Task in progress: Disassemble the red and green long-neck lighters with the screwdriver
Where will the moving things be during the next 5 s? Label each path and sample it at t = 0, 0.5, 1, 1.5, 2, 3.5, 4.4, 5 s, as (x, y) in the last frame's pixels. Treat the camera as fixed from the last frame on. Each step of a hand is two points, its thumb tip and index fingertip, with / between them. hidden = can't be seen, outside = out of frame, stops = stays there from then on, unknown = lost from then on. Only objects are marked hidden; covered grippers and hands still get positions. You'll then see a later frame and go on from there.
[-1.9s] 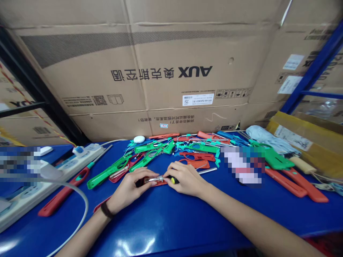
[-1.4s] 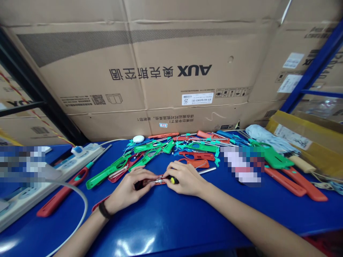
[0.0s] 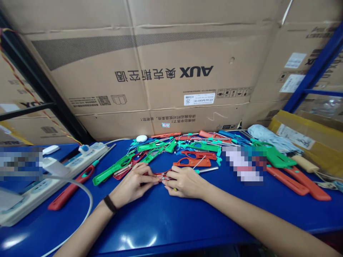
yellow and black screwdriver: (176, 188) (180, 188) (178, 179) (171, 173) (179, 191) (195, 164) (215, 164) (232, 156)
open red long-neck lighter body: (162, 178) (161, 178) (163, 178) (160, 179) (162, 178) (167, 178) (172, 175) (172, 175)
left hand: (158, 182)/(163, 182) (157, 184)/(163, 175) (159, 179)/(160, 175) (159, 180)/(158, 179) (157, 180)/(158, 179) (158, 179)/(159, 177) (164, 156)/(164, 158) (181, 144)/(181, 142)
right hand: (166, 187)/(166, 184) (169, 183)/(169, 181) (167, 180)/(168, 177) (165, 180)/(165, 178) (168, 184)/(167, 185) (188, 157)/(185, 156) (201, 160)/(198, 161) (212, 151)/(207, 150)

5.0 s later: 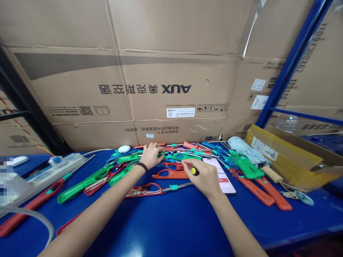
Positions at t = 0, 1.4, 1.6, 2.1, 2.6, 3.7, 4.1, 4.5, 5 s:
yellow and black screwdriver: (193, 171) (184, 200) (205, 191) stops
small teal lighter trigger: hidden (159, 147) (162, 165) (152, 175) (150, 177) (153, 177) (152, 176) (153, 174) (150, 180)
left hand: (163, 156)/(163, 153) (162, 147)/(158, 150) (158, 166)/(157, 167) (144, 176)/(147, 176) (146, 179)/(147, 179) (148, 181)/(153, 173) (149, 181)/(153, 171) (148, 183)/(153, 173) (149, 182)/(154, 166)
right hand: (186, 164)/(182, 163) (170, 174)/(169, 172) (165, 170)/(164, 156) (153, 180)/(149, 175) (151, 178)/(150, 180) (154, 182)/(150, 176) (155, 180)/(150, 174) (155, 179)/(151, 172) (154, 180)/(153, 178)

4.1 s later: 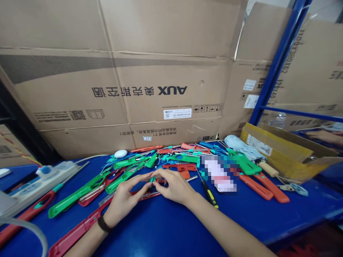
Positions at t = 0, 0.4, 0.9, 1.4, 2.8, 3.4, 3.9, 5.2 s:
small teal lighter trigger: (153, 180) (153, 178) (151, 184) (152, 181) (152, 191) (155, 186) (153, 189) (154, 186)
left hand: (150, 185)/(153, 175) (149, 187)/(154, 176) (150, 186)/(154, 169) (150, 185)/(155, 179) (150, 199)/(153, 200) (148, 199)/(154, 199) (149, 198)/(156, 198) (149, 197)/(152, 198)
right hand: (156, 184)/(150, 178) (156, 182)/(151, 176) (155, 184)/(154, 182) (155, 184)/(156, 183) (161, 190)/(159, 194) (162, 187)/(161, 190) (161, 192)/(159, 194) (159, 189)/(158, 191)

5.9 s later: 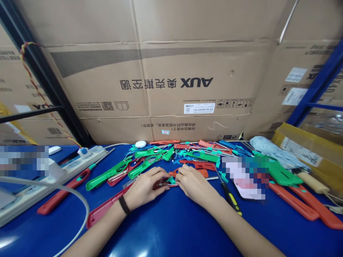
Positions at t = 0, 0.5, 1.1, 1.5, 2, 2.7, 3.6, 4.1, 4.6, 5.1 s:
left hand: (168, 187)/(171, 180) (169, 186)/(172, 179) (162, 188)/(165, 183) (163, 189)/(166, 184) (164, 188)/(166, 185) (162, 187)/(171, 178) (162, 187)/(166, 185) (162, 188)/(169, 183) stops
right hand: (178, 181)/(178, 183) (180, 179)/(179, 182) (177, 179)/(177, 181) (176, 180)/(176, 183) (177, 182)/(174, 185) (178, 182)/(177, 189) (177, 183)/(174, 184) (180, 188)/(175, 187) stops

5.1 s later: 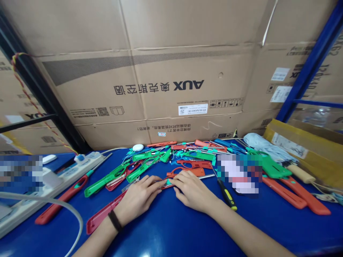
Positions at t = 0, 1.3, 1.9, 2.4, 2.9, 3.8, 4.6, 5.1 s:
open red long-neck lighter body: (167, 184) (171, 190) (171, 191) (171, 191) (178, 188) (180, 188) (171, 191) (170, 192)
orange-red lighter casing half: (189, 171) (185, 171) (179, 162) (167, 153) (160, 172) (156, 176) (157, 177) (159, 177)
small teal lighter trigger: (168, 182) (173, 189) stops
left hand: (160, 190)/(168, 182) (162, 195)/(171, 189) (162, 163)/(161, 165) (172, 162)/(168, 146) (175, 184)/(178, 177) (178, 194)/(185, 189) (161, 177)/(167, 175) (159, 177)/(163, 172)
right hand: (176, 189)/(170, 184) (185, 171)/(178, 168) (185, 166)/(184, 168) (186, 169)/(182, 169) (194, 185)/(193, 181) (193, 185)/(191, 189) (194, 190)/(188, 186) (193, 190)/(185, 184)

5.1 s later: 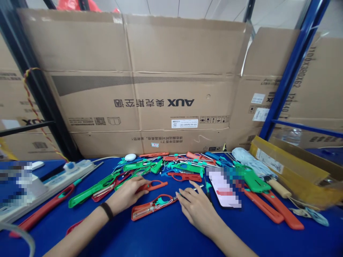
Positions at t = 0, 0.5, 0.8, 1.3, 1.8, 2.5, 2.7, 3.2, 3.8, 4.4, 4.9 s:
orange-red lighter casing half: (148, 188) (146, 188) (149, 188) (149, 188) (149, 188) (149, 188) (151, 190) (152, 179) (153, 200) (155, 199) (153, 202)
left hand: (148, 188)/(153, 183) (148, 192)/(151, 185) (146, 192)/(151, 185) (158, 210)/(162, 202) (158, 211)/(160, 202) (149, 194)/(146, 190) (149, 194)/(147, 189) (152, 187)/(156, 173) (150, 206)/(155, 195) (156, 204)/(157, 194) (150, 209)/(154, 196)

